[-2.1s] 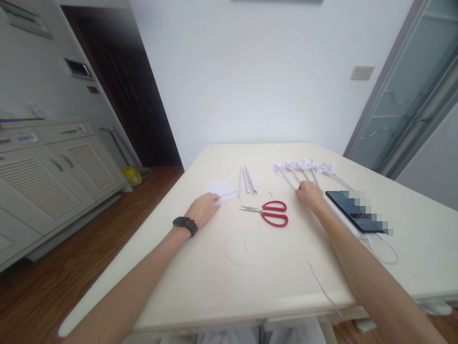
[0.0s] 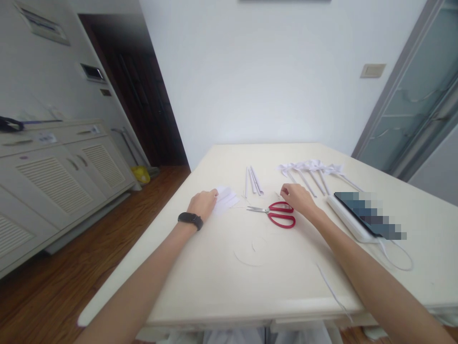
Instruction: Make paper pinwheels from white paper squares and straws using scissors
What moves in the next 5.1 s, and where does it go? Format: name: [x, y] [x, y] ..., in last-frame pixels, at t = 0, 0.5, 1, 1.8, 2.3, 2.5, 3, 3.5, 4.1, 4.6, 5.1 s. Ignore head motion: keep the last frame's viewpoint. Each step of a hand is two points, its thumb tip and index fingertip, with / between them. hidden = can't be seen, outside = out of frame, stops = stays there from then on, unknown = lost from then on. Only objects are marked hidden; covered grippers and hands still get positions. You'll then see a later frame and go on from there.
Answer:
white paper square: [225, 187] [222, 180] [252, 194] [244, 197] [248, 199] [249, 201] [252, 199] stops
right hand: [283, 196]/[284, 192] [276, 191]/[275, 193] [258, 195]/[253, 195] [248, 213]/[239, 191] [249, 208]/[247, 192] [251, 207]/[252, 205] [255, 204]/[258, 205] stops

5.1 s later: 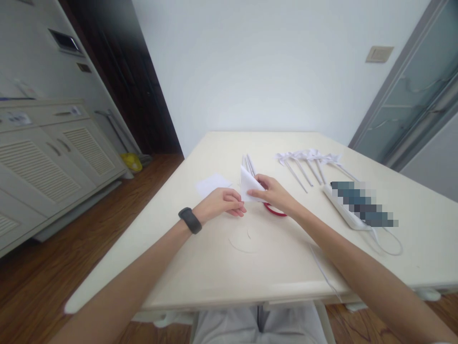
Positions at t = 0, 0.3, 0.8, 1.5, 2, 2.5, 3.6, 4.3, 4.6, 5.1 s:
white paper square: [249, 186] [250, 186] [249, 186] [249, 187] [249, 187] [250, 193] stops
right hand: [251, 193]/[253, 191] [251, 193]/[253, 191] [250, 192]/[251, 190] [250, 192]/[251, 189] [249, 193]/[250, 191] [290, 181]/[297, 182] [255, 196]/[253, 197] [256, 195]/[257, 199] [255, 196]/[256, 197] [256, 191]/[259, 195]

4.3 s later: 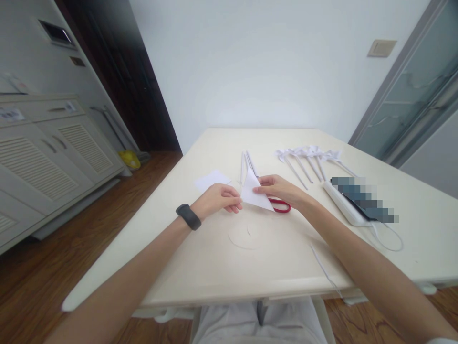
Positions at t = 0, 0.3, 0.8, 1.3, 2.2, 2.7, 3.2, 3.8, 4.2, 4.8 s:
right hand: [257, 191]/[258, 195] [256, 192]/[257, 193] [256, 186]/[260, 191] [256, 185]/[263, 189] [253, 192]/[252, 194] [253, 193]/[253, 194] [253, 189]/[254, 192] [253, 188]/[261, 190] [255, 187]/[260, 191] [257, 185]/[264, 188]

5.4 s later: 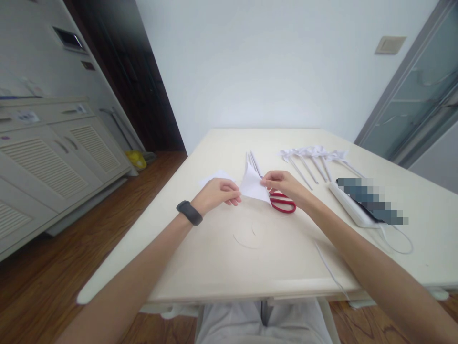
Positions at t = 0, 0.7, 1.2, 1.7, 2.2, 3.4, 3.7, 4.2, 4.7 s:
white paper square: [253, 186] [251, 185] [251, 183] [250, 183] [248, 181] [245, 176] [239, 174] stops
left hand: [243, 193]/[240, 196] [243, 192]/[239, 195] [242, 192]/[239, 195] [242, 190]/[238, 194] [238, 188]/[235, 192] [235, 181]/[233, 186] [231, 179]/[228, 184] [232, 181]/[230, 185] [235, 183]/[232, 187]
right hand: [263, 182]/[265, 187] [262, 181]/[264, 188] [263, 183]/[265, 187] [262, 182]/[265, 189] [261, 183]/[264, 189] [258, 180]/[264, 185] [255, 179]/[258, 185] [260, 178]/[262, 185] [261, 179]/[259, 179]

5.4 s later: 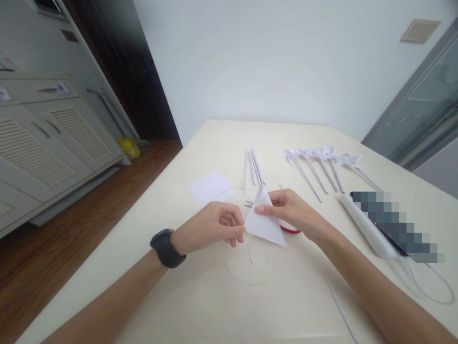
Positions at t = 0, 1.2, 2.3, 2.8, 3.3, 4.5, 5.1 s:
white paper square: [264, 221] [265, 229] [263, 229] [260, 211] [241, 210] [252, 209] [255, 207]
left hand: [246, 230]/[241, 233] [245, 236]/[239, 239] [244, 237]/[238, 239] [243, 211]/[239, 214] [236, 199]/[231, 198] [254, 236]/[250, 244] [251, 233]/[250, 246]
right hand: [260, 210]/[258, 216] [265, 202]/[276, 210] [267, 197]/[271, 209] [267, 196]/[278, 206] [257, 219]/[260, 223] [253, 232]/[253, 242] [255, 230]/[261, 243]

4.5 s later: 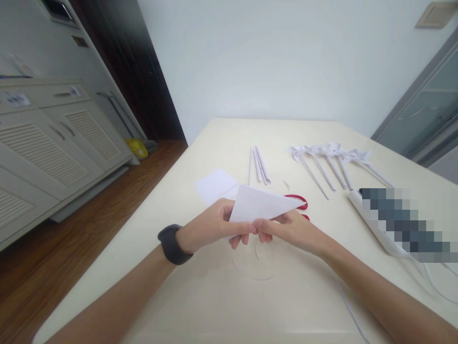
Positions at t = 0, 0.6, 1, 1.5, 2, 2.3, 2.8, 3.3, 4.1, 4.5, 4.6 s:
white paper square: [258, 204] [260, 203] [261, 205] [266, 204] [276, 197] [300, 175] [269, 199] [265, 200] [238, 184] [225, 192] [225, 192]
left hand: [259, 231]/[256, 239] [257, 227]/[256, 241] [254, 232]/[255, 241] [249, 230]/[248, 238] [242, 222]/[243, 230] [238, 208]/[236, 218] [249, 216]/[246, 228] [250, 215]/[242, 235] [240, 198]/[239, 220] [249, 205]/[232, 231] [248, 202]/[232, 230]
right hand: [259, 227]/[259, 237] [261, 225]/[266, 237] [259, 232]/[261, 243] [259, 228]/[266, 247] [267, 217]/[277, 242] [285, 193]/[294, 221] [258, 214]/[265, 241] [259, 218]/[266, 245] [272, 204]/[281, 230] [267, 229]/[270, 234] [280, 221]/[279, 217]

